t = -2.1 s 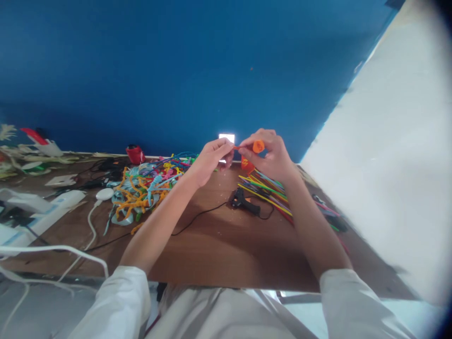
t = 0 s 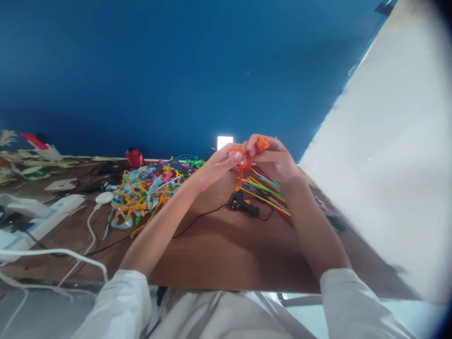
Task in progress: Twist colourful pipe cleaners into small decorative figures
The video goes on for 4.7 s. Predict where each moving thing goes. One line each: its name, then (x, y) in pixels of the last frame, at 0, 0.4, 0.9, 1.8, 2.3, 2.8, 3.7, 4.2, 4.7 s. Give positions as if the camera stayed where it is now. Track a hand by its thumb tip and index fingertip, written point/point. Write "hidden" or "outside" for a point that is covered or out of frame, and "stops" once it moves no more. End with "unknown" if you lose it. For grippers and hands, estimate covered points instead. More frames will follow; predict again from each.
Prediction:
orange pipe cleaner figure: (251, 152) (252, 164) (232, 142) (226, 143) (232, 152) (223, 143) (222, 145) (223, 151) (227, 143)
left hand: (241, 149)/(245, 159) (252, 173)/(253, 161) (239, 151)/(233, 157) (239, 143)/(237, 153) (234, 151)/(236, 154) (236, 146)/(233, 147) (237, 148)/(229, 157) (238, 153)/(233, 156) (234, 144)/(226, 152)
right hand: (251, 156)/(253, 154) (254, 171)/(250, 174) (262, 129)/(248, 141) (244, 147)/(240, 147) (236, 147)/(240, 155) (236, 146)/(237, 148) (241, 147)/(244, 157) (239, 144)/(248, 158) (237, 145)/(246, 156)

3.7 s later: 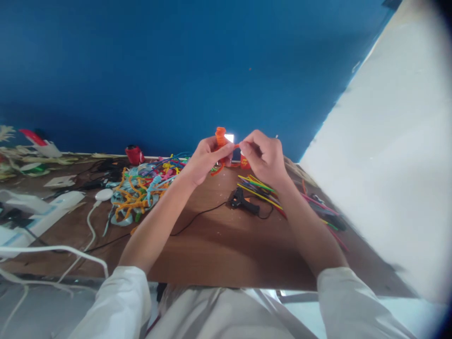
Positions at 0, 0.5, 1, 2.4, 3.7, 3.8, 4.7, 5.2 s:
orange pipe cleaner figure: (222, 142) (224, 148) (228, 140) (224, 151) (230, 157) (232, 160) (217, 145) (223, 144)
left hand: (238, 145)/(229, 154) (240, 150)/(234, 153) (235, 141)/(227, 149) (225, 146)/(224, 151) (230, 153)/(229, 159) (230, 154)/(230, 160) (236, 152)/(228, 158) (229, 150)/(228, 148)
right hand: (242, 144)/(245, 155) (240, 141)/(250, 155) (238, 142)/(247, 153) (233, 153)/(240, 156) (234, 155)/(244, 158) unknown

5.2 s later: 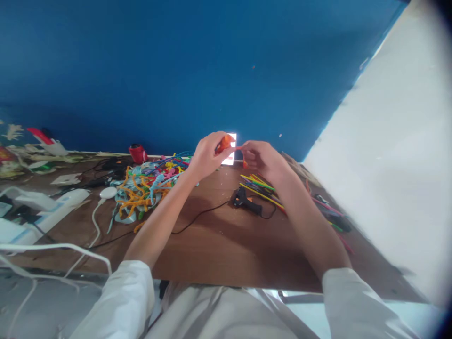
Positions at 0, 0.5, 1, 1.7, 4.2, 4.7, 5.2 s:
orange pipe cleaner figure: (226, 143) (231, 149) (233, 149) (236, 135) (168, 162) stops
pair of yellow pipe cleaners: hidden hidden hidden hidden (246, 178) (264, 170) (284, 146)
left hand: (232, 149)/(231, 147) (232, 154)/(230, 149) (233, 153)/(231, 148) (238, 157)/(234, 154) (227, 179)/(223, 178) (227, 179)/(224, 177) (230, 177)/(227, 176)
right hand: (244, 151)/(252, 153) (243, 139)/(244, 146) (235, 151)/(233, 156) (234, 150)/(238, 154) (246, 183)/(245, 183) (255, 152)/(253, 152) (284, 122)/(287, 126)

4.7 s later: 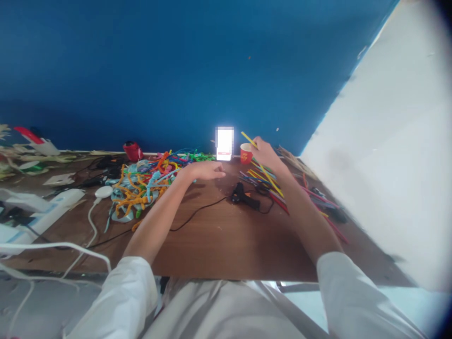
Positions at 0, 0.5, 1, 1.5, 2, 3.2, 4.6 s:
pair of yellow pipe cleaners: (261, 165) (281, 141) (296, 119) (261, 136) (266, 147) (253, 134) (239, 144)
left hand: (225, 175)/(222, 173) (227, 173)/(224, 172) (231, 171)/(230, 167) (256, 164)/(249, 132) (252, 171)/(245, 175) (249, 153)/(246, 165) (237, 150)/(237, 161)
right hand: (252, 147)/(250, 147) (281, 115)/(284, 120) (311, 101)/(303, 104) (271, 117)/(266, 120) (281, 109)/(268, 122) (255, 118)/(245, 122) (234, 147)/(238, 154)

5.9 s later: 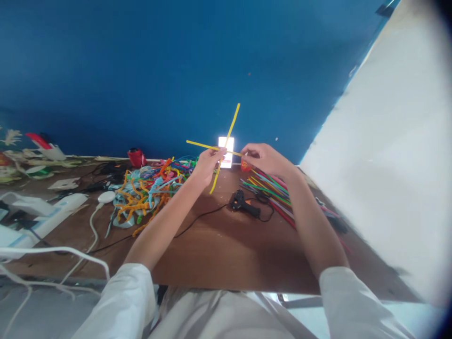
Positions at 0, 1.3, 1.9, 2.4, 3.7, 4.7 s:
pair of yellow pipe cleaners: (225, 151) (213, 149) (220, 151) (221, 152) (228, 153) (232, 151)
left hand: (227, 148)/(225, 152) (215, 145)/(213, 151) (224, 149)/(221, 153) (226, 148)/(222, 154) (219, 149)/(219, 153) (233, 153)/(231, 157)
right hand: (242, 158)/(242, 160) (221, 164)/(221, 164) (220, 158)/(221, 162) (221, 158)/(219, 160) (228, 154)/(226, 157) (237, 146)/(235, 155)

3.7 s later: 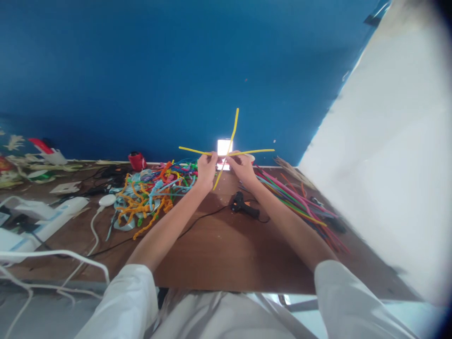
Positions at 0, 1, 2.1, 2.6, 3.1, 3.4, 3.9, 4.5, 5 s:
left hand: (218, 152)/(218, 156) (231, 155)/(229, 160) (226, 154)/(224, 157) (226, 155)/(224, 156) (228, 157)/(226, 158) (229, 156)/(226, 160) (223, 155)/(220, 162) (226, 156)/(221, 164) (229, 159)/(225, 163)
right hand: (226, 157)/(225, 160) (235, 149)/(233, 158) (232, 152)/(231, 159) (231, 152)/(229, 157) (231, 152)/(229, 156) (229, 155)/(229, 156) stops

